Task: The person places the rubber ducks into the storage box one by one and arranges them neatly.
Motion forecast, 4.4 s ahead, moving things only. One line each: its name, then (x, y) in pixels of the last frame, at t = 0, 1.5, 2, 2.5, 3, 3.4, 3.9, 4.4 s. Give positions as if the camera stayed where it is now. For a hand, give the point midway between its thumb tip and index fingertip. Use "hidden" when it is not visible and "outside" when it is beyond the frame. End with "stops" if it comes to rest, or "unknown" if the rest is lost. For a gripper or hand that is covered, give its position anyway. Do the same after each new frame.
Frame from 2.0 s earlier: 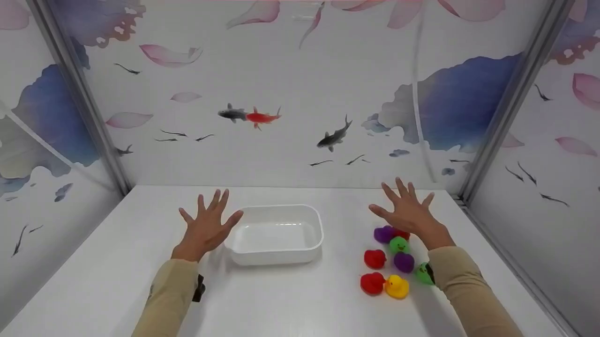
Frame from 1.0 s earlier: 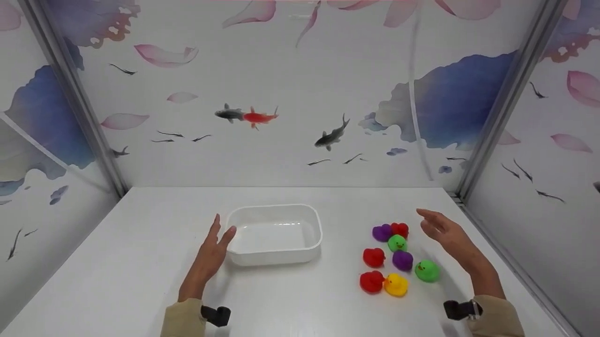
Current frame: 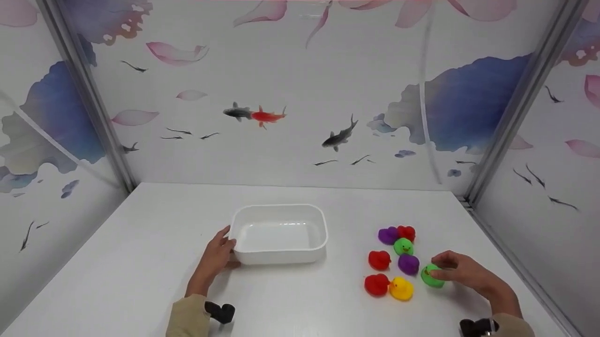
green rubber duck: (432, 275) (423, 256) (412, 243) (392, 236) (362, 221) (334, 211) (295, 209) (263, 215)
right hand: (432, 267) (423, 253) (413, 237) (396, 233) (365, 218) (338, 209) (299, 208) (268, 214)

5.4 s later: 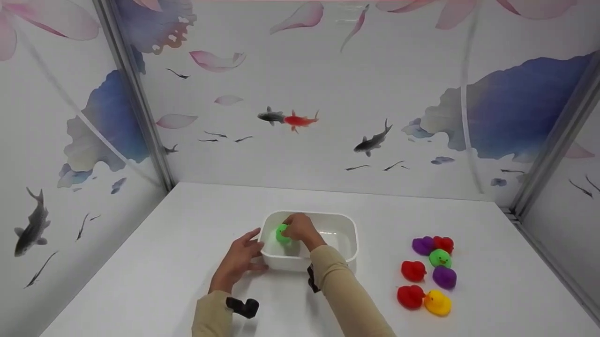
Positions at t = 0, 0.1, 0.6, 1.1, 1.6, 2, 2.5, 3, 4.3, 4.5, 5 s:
right hand: (288, 230) (287, 231) (289, 230) (298, 218) (326, 207) (355, 204) (390, 204) (428, 209) (449, 239) stops

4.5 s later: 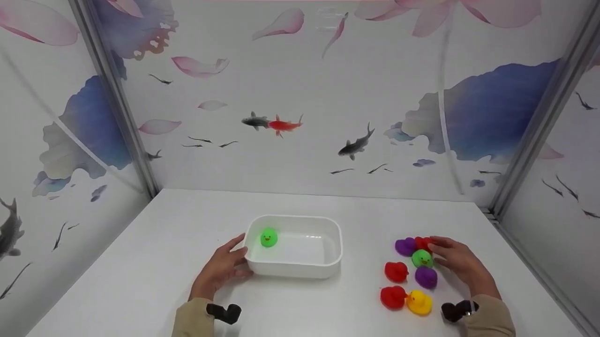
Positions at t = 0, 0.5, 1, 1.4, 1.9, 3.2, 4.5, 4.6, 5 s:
red rubber duck: (423, 243) (422, 243) (423, 242) (425, 236) (417, 229) (347, 217) (287, 231) (286, 234) (285, 236)
right hand: (431, 242) (430, 241) (430, 240) (432, 232) (420, 222) (351, 210) (288, 227) stops

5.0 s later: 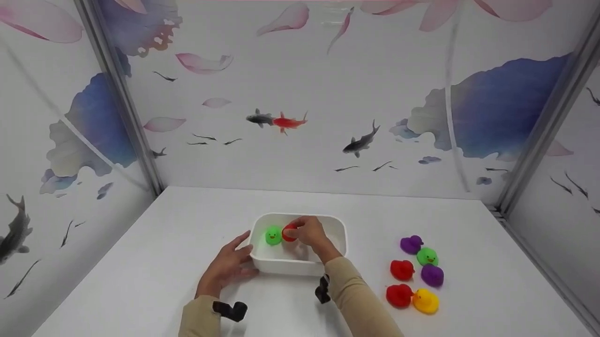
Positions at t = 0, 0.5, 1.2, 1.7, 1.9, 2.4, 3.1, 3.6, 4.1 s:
right hand: (292, 229) (293, 232) (296, 231) (299, 224) (308, 221) (351, 214) (405, 206) (425, 217) (419, 229)

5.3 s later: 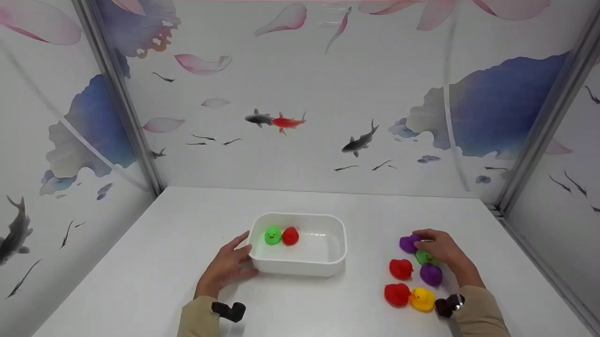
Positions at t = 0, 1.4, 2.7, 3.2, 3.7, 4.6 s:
purple rubber duck: (409, 243) (399, 227) (343, 220) (320, 225) (307, 229) (307, 236)
right hand: (416, 240) (402, 224) (345, 215) (321, 221) (308, 225) (307, 236)

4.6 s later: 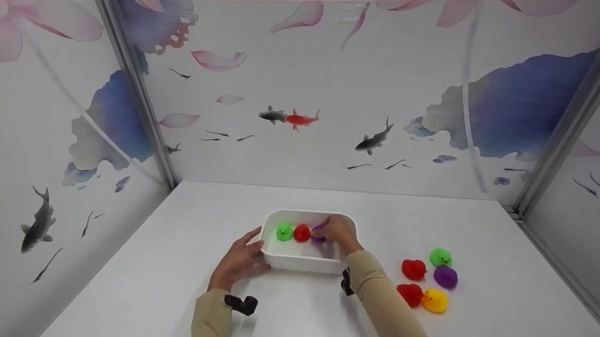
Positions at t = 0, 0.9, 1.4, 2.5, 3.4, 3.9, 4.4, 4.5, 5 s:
right hand: (319, 233) (322, 223) (341, 220) (423, 222) (443, 245) (443, 253) (444, 254) (444, 254) (444, 244)

